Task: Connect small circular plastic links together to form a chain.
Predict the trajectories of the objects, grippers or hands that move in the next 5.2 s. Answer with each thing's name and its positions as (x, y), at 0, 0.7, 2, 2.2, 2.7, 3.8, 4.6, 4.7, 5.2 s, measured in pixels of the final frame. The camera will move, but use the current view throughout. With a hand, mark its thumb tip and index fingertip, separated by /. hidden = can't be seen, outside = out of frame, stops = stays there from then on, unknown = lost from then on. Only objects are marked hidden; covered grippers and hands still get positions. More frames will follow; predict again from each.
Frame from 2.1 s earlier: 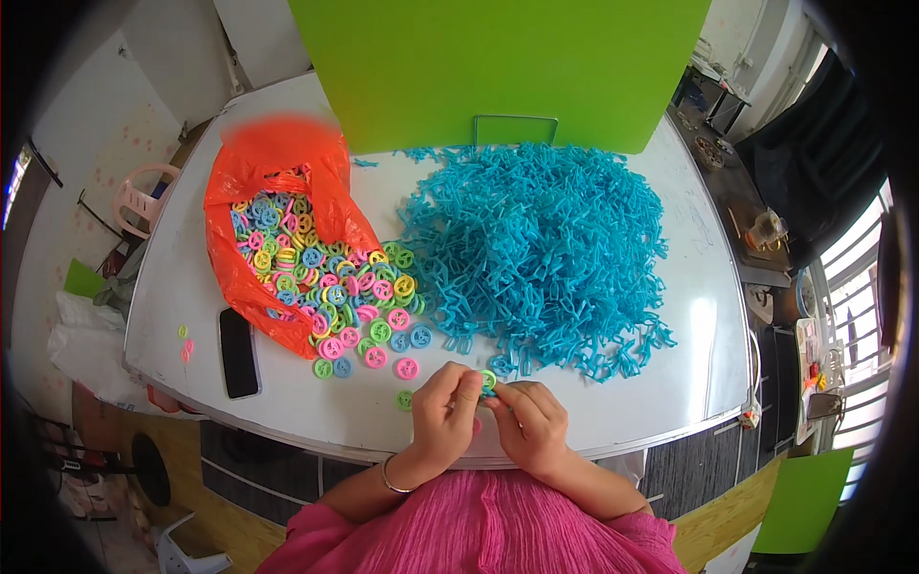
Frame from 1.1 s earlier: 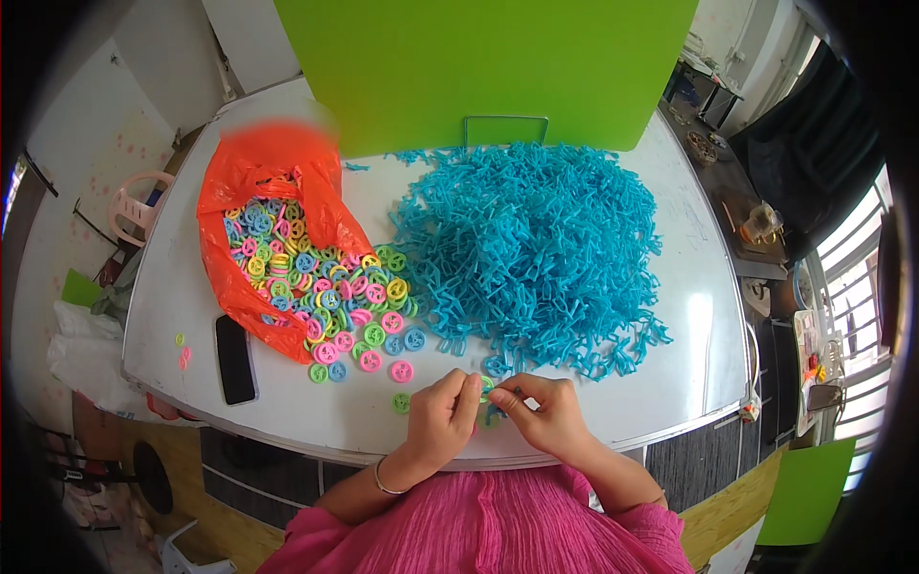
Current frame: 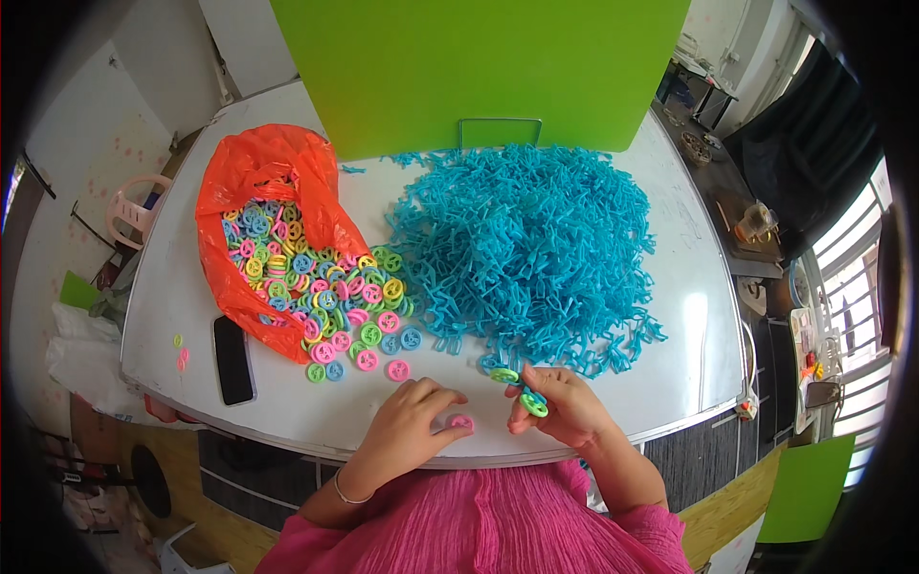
pink plastic wheel: (461, 423) (458, 393) (452, 374) (459, 379) (465, 381) (472, 409) stops
blue plastic frame: hidden hidden (479, 378) (476, 389) (479, 388) (490, 415) stops
left hand: (468, 429)/(459, 406) (463, 398)/(459, 385) (443, 373)/(450, 377) (451, 376)/(457, 380) (457, 381)/(462, 389) (462, 404)/(459, 415) (455, 401)/(465, 412) stops
right hand: (533, 374)/(511, 397) (593, 467)/(591, 446) (485, 389)/(486, 365) (480, 397)/(473, 376) (484, 394)/(482, 368) (474, 427)/(474, 401) (470, 427)/(472, 401) (471, 421)/(474, 396) (477, 413)/(478, 395)

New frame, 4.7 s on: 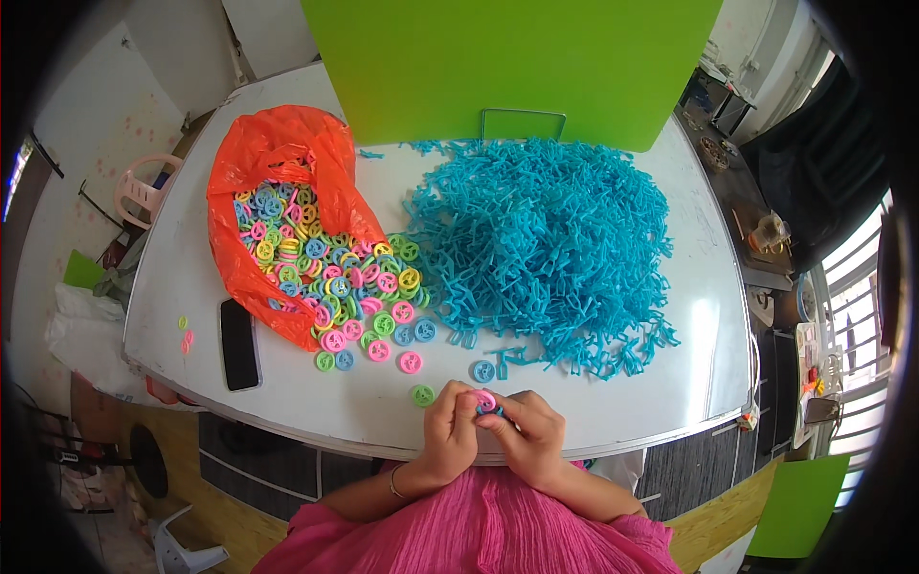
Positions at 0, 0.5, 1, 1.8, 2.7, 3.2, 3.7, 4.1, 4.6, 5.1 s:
pink plastic wheel: (484, 400) (485, 399) (478, 407) (472, 418) (476, 429) (475, 452) (486, 469) (488, 396) (479, 389) (502, 440)
blue plastic frame: (498, 410) (499, 406) (494, 413) (495, 422) (499, 464) (503, 473) (516, 479) (512, 412) (485, 418) (505, 411)
left hand: (467, 394)/(475, 406) (470, 394)/(473, 402) (465, 403)/(467, 410) (461, 419)/(464, 411) (470, 424)/(479, 420) (478, 448)/(481, 437) (490, 476)/(486, 457) (472, 392)/(475, 396) (463, 382)/(473, 395) (410, 373)/(400, 362)
right hand: (482, 418)/(487, 393) (489, 410)/(491, 392) (481, 420)/(488, 400) (481, 433)/(485, 411) (494, 440)/(494, 438) (496, 453)/(494, 455) (500, 461)/(500, 465) (511, 385)/(499, 383) (512, 422)/(494, 425) (512, 401)/(505, 396)

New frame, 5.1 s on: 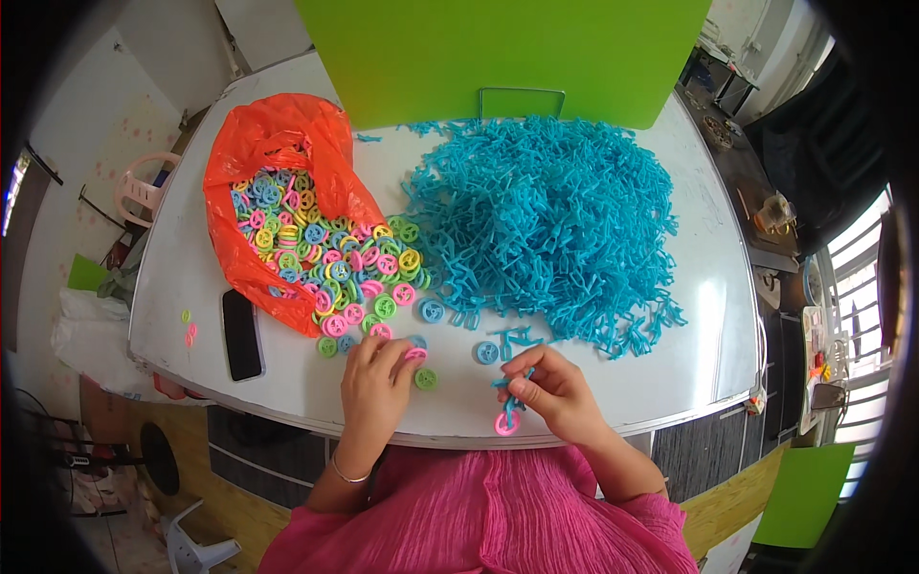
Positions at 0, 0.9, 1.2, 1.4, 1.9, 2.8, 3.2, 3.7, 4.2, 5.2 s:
pink plastic wheel: (507, 423) (506, 405) (507, 411) (505, 412) (513, 413) hidden hidden hidden hidden hidden
blue plastic frame: (510, 393) (507, 396) (510, 398) (507, 401) (514, 397) (626, 457) hidden hidden hidden hidden
pink plastic wheel: (415, 353) (494, 378) (496, 381) (494, 383) (499, 377) hidden hidden hidden hidden hidden
green plastic wheel: (385, 306) (385, 306) (385, 306) (385, 306) (385, 306) (385, 306) (383, 308) (413, 313) (472, 366) (521, 364)
blue plastic frame: (514, 337) (514, 337) (514, 337) (514, 337) (514, 337) (514, 337) (514, 337) (508, 337) (515, 375) (542, 351)
left hand: (413, 356)/(403, 344) (483, 356)/(493, 384) (481, 360)/(493, 386) (479, 360)/(488, 384) (483, 358)/(490, 387) (434, 393)/(426, 366) (395, 338)/(386, 313) (406, 322)/(403, 312) (462, 352)/(467, 372) (481, 368)/(477, 352)
right hand: (517, 382)/(510, 377) (505, 390)/(503, 380) (509, 380)/(507, 374) (501, 382)/(503, 378) (510, 370)/(509, 366) (628, 473)/(621, 451) (562, 420)/(551, 397) (517, 353)/(507, 325) (516, 379)/(508, 362) (545, 336)/(542, 334)

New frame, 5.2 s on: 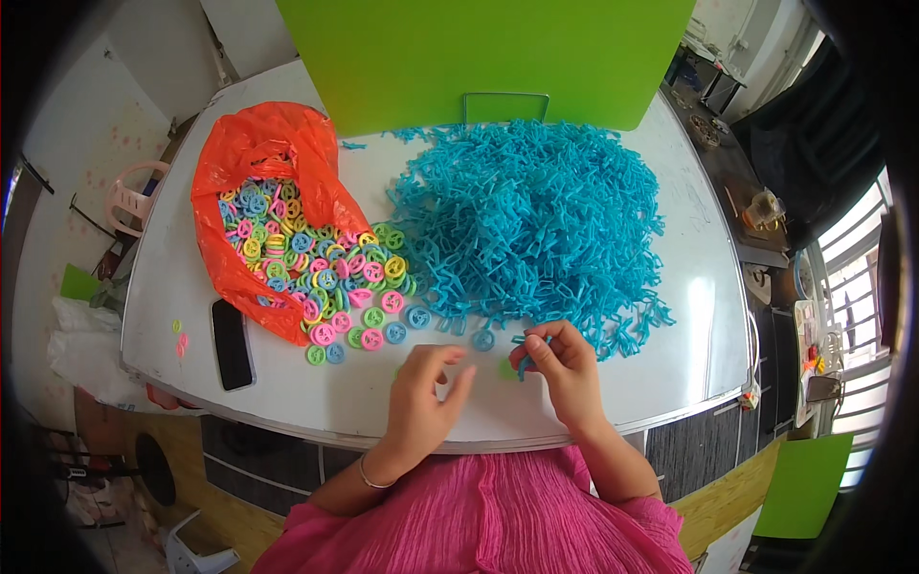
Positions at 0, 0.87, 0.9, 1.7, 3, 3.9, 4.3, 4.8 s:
green plastic wheel: (403, 376) (403, 376) (403, 376) (403, 376) (403, 376) (404, 376) (462, 370) (473, 377)
green plastic wheel: (508, 369) (495, 379) (496, 379) (489, 375) (488, 368) (509, 398) (489, 405) (473, 415)
blue plastic frame: (528, 356) (524, 369) (525, 369) (518, 379) (512, 386) (525, 375) (496, 377) (488, 385)
left hand: (468, 374)/(463, 358) (486, 357)/(501, 370) (488, 357)/(503, 370) (484, 359)/(484, 374) (488, 373)/(486, 361) (411, 379)/(395, 362) (456, 355)/(461, 360) (466, 363)/(463, 364)
right hand: (531, 340)/(528, 339) (522, 369)/(514, 369) (521, 370)/(515, 368) (504, 383)/(508, 375) (517, 359)/(505, 364) (523, 384)/(521, 369) (499, 377)/(491, 375) (481, 391)/(474, 393)

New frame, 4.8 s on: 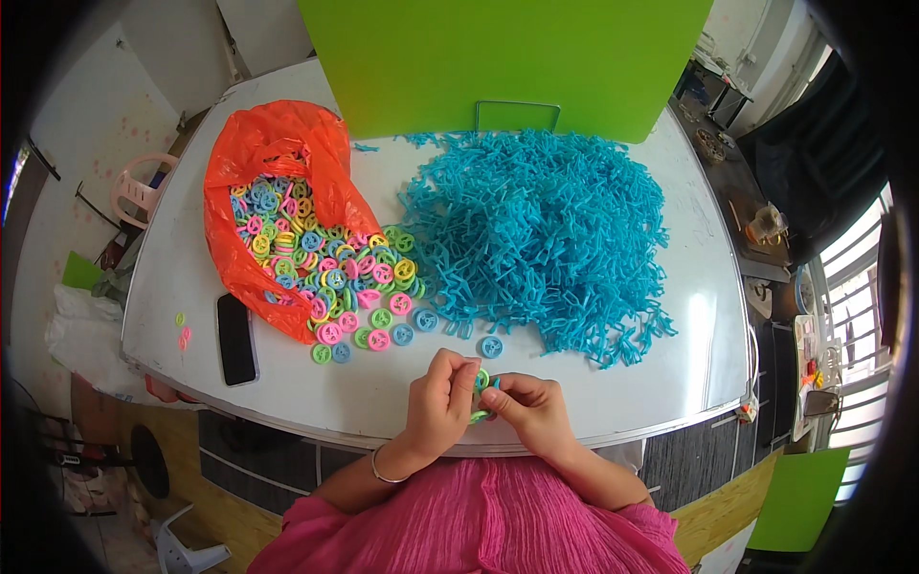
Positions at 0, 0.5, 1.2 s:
green plastic wheel: (478, 416) (483, 419) (568, 446)
blue plastic frame: (494, 387) (492, 395) (589, 448)
left hand: (473, 365)/(470, 366) (468, 378)/(468, 373) (392, 323)/(386, 307)
right hand: (487, 393)/(480, 395) (483, 407)/(482, 390) (581, 457)/(578, 435)

